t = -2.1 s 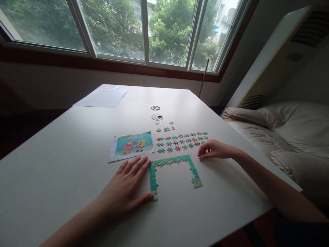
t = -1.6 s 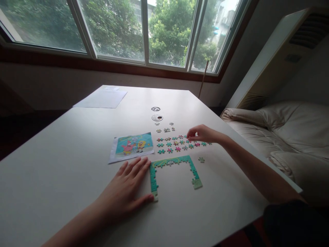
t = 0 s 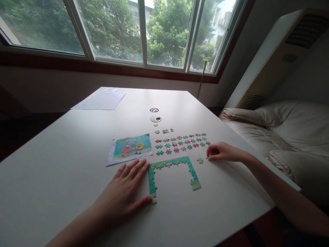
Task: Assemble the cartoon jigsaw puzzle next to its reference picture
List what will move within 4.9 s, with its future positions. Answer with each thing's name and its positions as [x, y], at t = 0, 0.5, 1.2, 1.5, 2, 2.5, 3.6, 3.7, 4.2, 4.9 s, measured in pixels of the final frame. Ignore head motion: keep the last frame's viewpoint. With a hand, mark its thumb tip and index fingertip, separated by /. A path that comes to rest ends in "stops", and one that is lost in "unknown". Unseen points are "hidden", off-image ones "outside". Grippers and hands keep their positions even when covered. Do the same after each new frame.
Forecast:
green jigsaw piece with purple and yellow patch: [172, 130] [172, 130] [177, 131] [204, 144] [213, 158] stops
pale green jigsaw piece: [155, 125] [155, 125] [155, 125] [155, 125] [155, 125] [155, 125] [160, 126] [170, 134] [204, 168] [204, 169]
left hand: [147, 197]/[149, 164] [147, 197]/[148, 163] [143, 180]/[135, 160] [141, 177]/[132, 160] stops
right hand: [209, 160]/[209, 159] [181, 135]/[181, 134] [177, 134]/[178, 130] [204, 145]/[204, 142] [214, 159]/[213, 157] [184, 135]/[183, 135] [161, 130]/[161, 127] [170, 138]/[170, 135] [204, 170]/[204, 169] [178, 136]/[177, 135]

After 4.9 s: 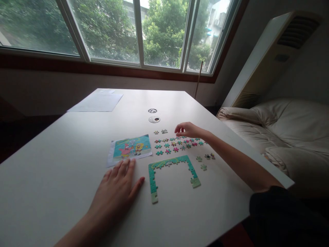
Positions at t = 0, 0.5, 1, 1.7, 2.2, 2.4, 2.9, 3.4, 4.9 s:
green jigsaw piece with gray markings: [164, 131] [164, 131] [165, 130] [196, 148] [211, 165] stops
green jigsaw piece with dark spot: hidden hidden hidden [160, 129] [160, 129] [160, 129] [160, 129] [162, 129] [216, 164]
right hand: [177, 136]/[176, 135] [164, 135]/[163, 132] [164, 135]/[165, 132] [201, 157]/[199, 152] [211, 166]/[211, 165] [210, 161]/[210, 160] [169, 133]/[167, 133] [164, 131]/[161, 131] [197, 145]/[198, 147]

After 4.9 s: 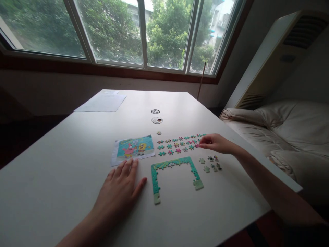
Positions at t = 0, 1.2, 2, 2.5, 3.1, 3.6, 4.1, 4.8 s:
green jigsaw piece with yellow patch: [159, 133] [205, 148] [224, 165] stops
left hand: [142, 178]/[136, 161] [148, 185]/[151, 171] [151, 202]/[153, 179] [151, 206]/[155, 187] [152, 209]/[160, 201] [152, 213]/[158, 205] [152, 213]/[158, 204] [154, 212]/[159, 204]
right hand: [200, 147]/[201, 148] [206, 150]/[206, 148] [217, 157]/[218, 155] [215, 155]/[214, 155] [211, 153]/[209, 154] [218, 149]/[218, 150] [217, 158]/[216, 156] [210, 175]/[208, 168]

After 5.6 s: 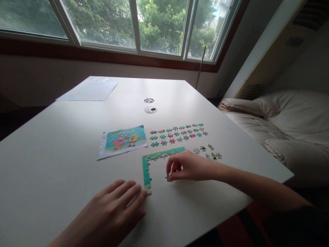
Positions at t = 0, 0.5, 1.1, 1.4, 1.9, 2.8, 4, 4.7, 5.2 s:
green jigsaw piece with purple and yellow patch: [211, 147] [211, 147] [211, 147] [211, 147] [211, 147] [211, 147] [203, 147] [157, 184] [157, 184]
pale green jigsaw piece: [168, 178] [153, 187] stops
right hand: [170, 180]/[170, 175] [154, 189]/[153, 187] [160, 177]/[160, 175] [199, 144]/[197, 143] [217, 147]/[213, 144] [222, 160]/[220, 154] [203, 152]/[206, 148] [159, 187]/[157, 186] [158, 186]/[157, 188]

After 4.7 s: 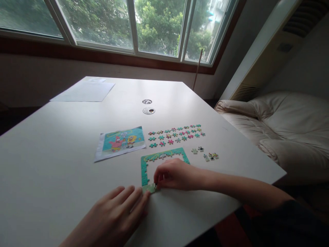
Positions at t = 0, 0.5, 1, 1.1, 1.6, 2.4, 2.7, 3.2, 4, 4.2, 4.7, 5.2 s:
green jigsaw piece with yellow patch: [215, 156] [215, 156] [215, 156] [215, 156] [216, 154] [174, 165] [163, 183] stops
left hand: [142, 207]/[150, 198] [143, 206]/[151, 197] [151, 214]/[158, 195] [152, 214]/[158, 195] [153, 215]/[157, 195] [151, 212]/[157, 194] [153, 213]/[158, 195] [153, 211]/[158, 195] [153, 209]/[158, 193] [156, 210]/[162, 190] [154, 209]/[163, 189] [153, 210]/[163, 189]
right hand: [158, 188]/[156, 187] [157, 187]/[156, 189] [198, 143]/[195, 143] [204, 145]/[202, 144] [219, 160]/[215, 154] [175, 167]/[174, 164] [163, 184]/[162, 183] [162, 183]/[161, 184] [199, 140]/[199, 141] [211, 144]/[210, 144] [216, 151]/[216, 151] [214, 157]/[212, 154]

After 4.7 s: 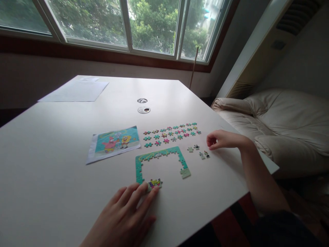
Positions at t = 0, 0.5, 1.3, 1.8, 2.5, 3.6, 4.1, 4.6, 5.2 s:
green jigsaw piece with black patch: [196, 147] [196, 147] [196, 147] [196, 147] [196, 147] [196, 147] [196, 147] [197, 146] [179, 167]
green jigsaw piece with gray markings: [202, 156] [202, 156] [202, 156] [202, 156] [199, 157] [163, 181] stops
left hand: [149, 210]/[158, 189] [148, 211]/[158, 190] [149, 211]/[158, 189] [149, 210]/[158, 189] [148, 211]/[158, 190] [149, 210]/[158, 189] [157, 215]/[166, 199] [162, 212]/[172, 195] [166, 210]/[173, 195]
right hand: [211, 149]/[211, 149] [210, 154]/[208, 152] [207, 156]/[205, 153] [204, 146]/[202, 147] [201, 161]/[203, 156] [163, 182]/[164, 182] [196, 139]/[195, 140] [201, 150]/[197, 145] [184, 169]/[184, 166]

